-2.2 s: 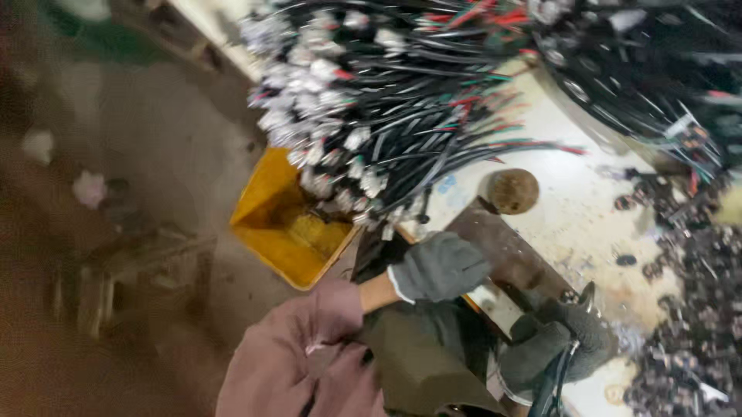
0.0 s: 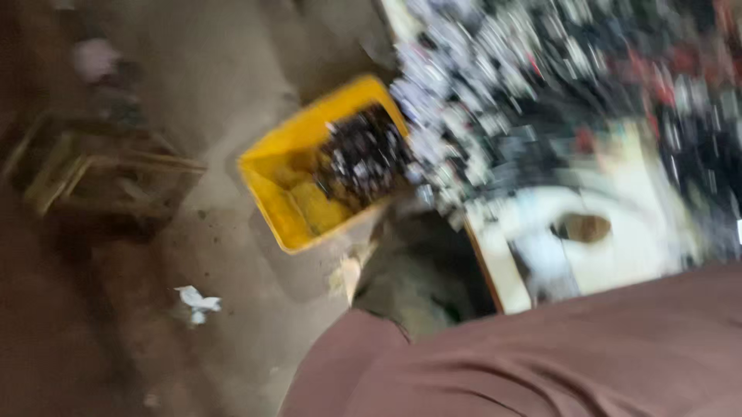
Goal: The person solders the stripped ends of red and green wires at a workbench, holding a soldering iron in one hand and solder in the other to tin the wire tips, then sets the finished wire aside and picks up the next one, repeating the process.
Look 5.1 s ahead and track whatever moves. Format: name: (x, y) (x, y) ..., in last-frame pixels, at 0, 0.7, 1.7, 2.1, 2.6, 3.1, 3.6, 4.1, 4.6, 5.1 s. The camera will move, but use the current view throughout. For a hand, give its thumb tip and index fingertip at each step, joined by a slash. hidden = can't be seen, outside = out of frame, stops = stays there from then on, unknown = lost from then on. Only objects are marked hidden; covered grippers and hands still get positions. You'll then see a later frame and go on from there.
soldering iron with blue handle: hidden (567, 362) (501, 393) (519, 405) (521, 400) (520, 400) (506, 404) (541, 412) (574, 399) (536, 370)
cable with red and green wire ends: hidden hidden hidden (514, 320) (507, 327) (506, 333) (509, 335) (523, 286) (538, 236) (533, 317)
black round switch part with metal T-pin: (600, 357) (600, 357) (600, 357) (600, 357) (600, 357) (600, 357) (600, 357) (600, 357) (593, 354) (555, 324)
left hand: outside outside (501, 338)/(513, 333) (501, 318)/(503, 315) (497, 320)/(501, 318) (496, 328)/(504, 322) (505, 333)/(510, 327) (499, 346)/(503, 344) (543, 239)/(544, 235) (525, 318)/(532, 310)
right hand: (471, 251)/(482, 239) (570, 339)/(586, 340) (512, 358)/(529, 363) (511, 367)/(538, 371) (499, 343)/(522, 349) (495, 342)/(524, 350) (496, 346)/(518, 348) (513, 357)/(543, 367) (565, 353)/(605, 373) (523, 332)/(564, 340)

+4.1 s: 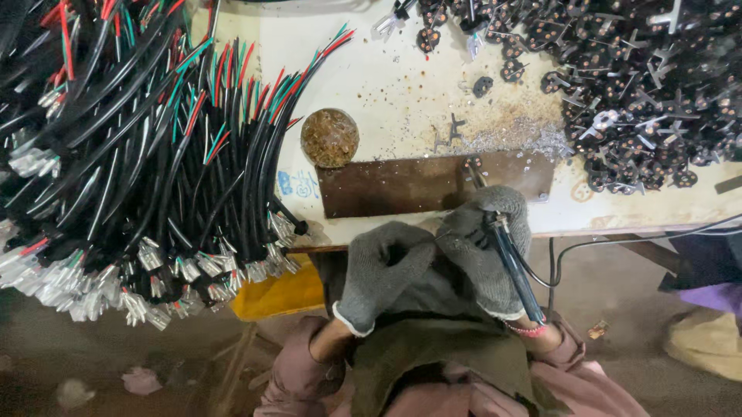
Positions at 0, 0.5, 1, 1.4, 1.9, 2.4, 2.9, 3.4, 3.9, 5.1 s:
soldering iron with blue handle: (506, 246) (504, 215) (462, 231) (485, 266) (479, 262) (482, 263) (484, 263) (482, 261) (480, 261) (456, 223)
cable with red and green wire ends: (368, 208) (310, 177) (412, 200) (414, 199) hidden hidden hidden hidden hidden hidden
black round switch part with metal T-pin: (473, 166) (469, 168) (425, 188) (423, 193) stops
left hand: (427, 251)/(429, 240) (318, 169)/(312, 170) (409, 210)/(403, 196) (415, 214)/(412, 199) (418, 212)/(413, 202) (421, 217)/(416, 204) (421, 220)/(415, 204) (422, 220)/(417, 208) (420, 221)/(414, 206) (426, 225)/(414, 200)
right hand: (444, 241)/(466, 215) (460, 185)/(493, 163) (425, 214)/(444, 185) (459, 242)/(464, 228) (454, 245)/(457, 232) (453, 243)/(457, 232) (454, 246)/(458, 231) (449, 242)/(452, 231) (452, 238)/(455, 228) (452, 206)/(453, 186)

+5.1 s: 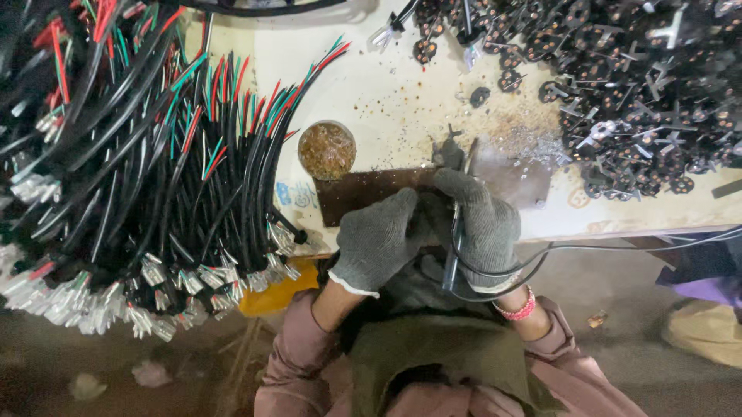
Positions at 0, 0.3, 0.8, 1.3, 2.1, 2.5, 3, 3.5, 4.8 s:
soldering iron with blue handle: (457, 222) (450, 273) (490, 253) (491, 258) (496, 246) (495, 236) (469, 246) (471, 237) (487, 268)
cable with red and green wire ends: hidden (418, 196) (415, 199) (417, 219) (420, 213) (294, 156) (420, 234) (420, 205) (420, 206)
black round switch part with metal T-pin: (423, 193) (423, 192) (417, 191) (420, 211) (406, 198) (261, 139) (410, 210) (420, 198) (423, 200)
left hand: (427, 224)/(414, 199) (423, 207)/(410, 205) (416, 215)/(405, 209) (413, 238)/(415, 228) (416, 225)/(415, 216) (300, 163)/(293, 164) (410, 241)/(408, 234) (414, 218)/(411, 205) (415, 212)/(411, 199)
right hand: (452, 205)/(454, 186) (434, 248)/(434, 233) (436, 232)/(451, 217) (444, 235)/(468, 214) (438, 224)/(470, 204) (455, 216)/(471, 205) (438, 227)/(445, 212) (438, 210)/(448, 195) (468, 251)/(468, 231)

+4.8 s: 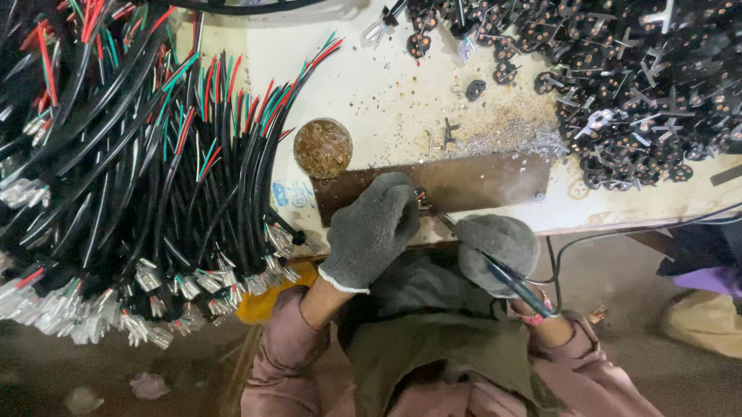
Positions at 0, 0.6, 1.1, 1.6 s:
soldering iron with blue handle: (488, 262) (477, 271) (479, 261) (471, 263)
right hand: (468, 245)/(468, 225) (453, 247)/(449, 238) (453, 246)/(454, 234) (449, 251)/(452, 235)

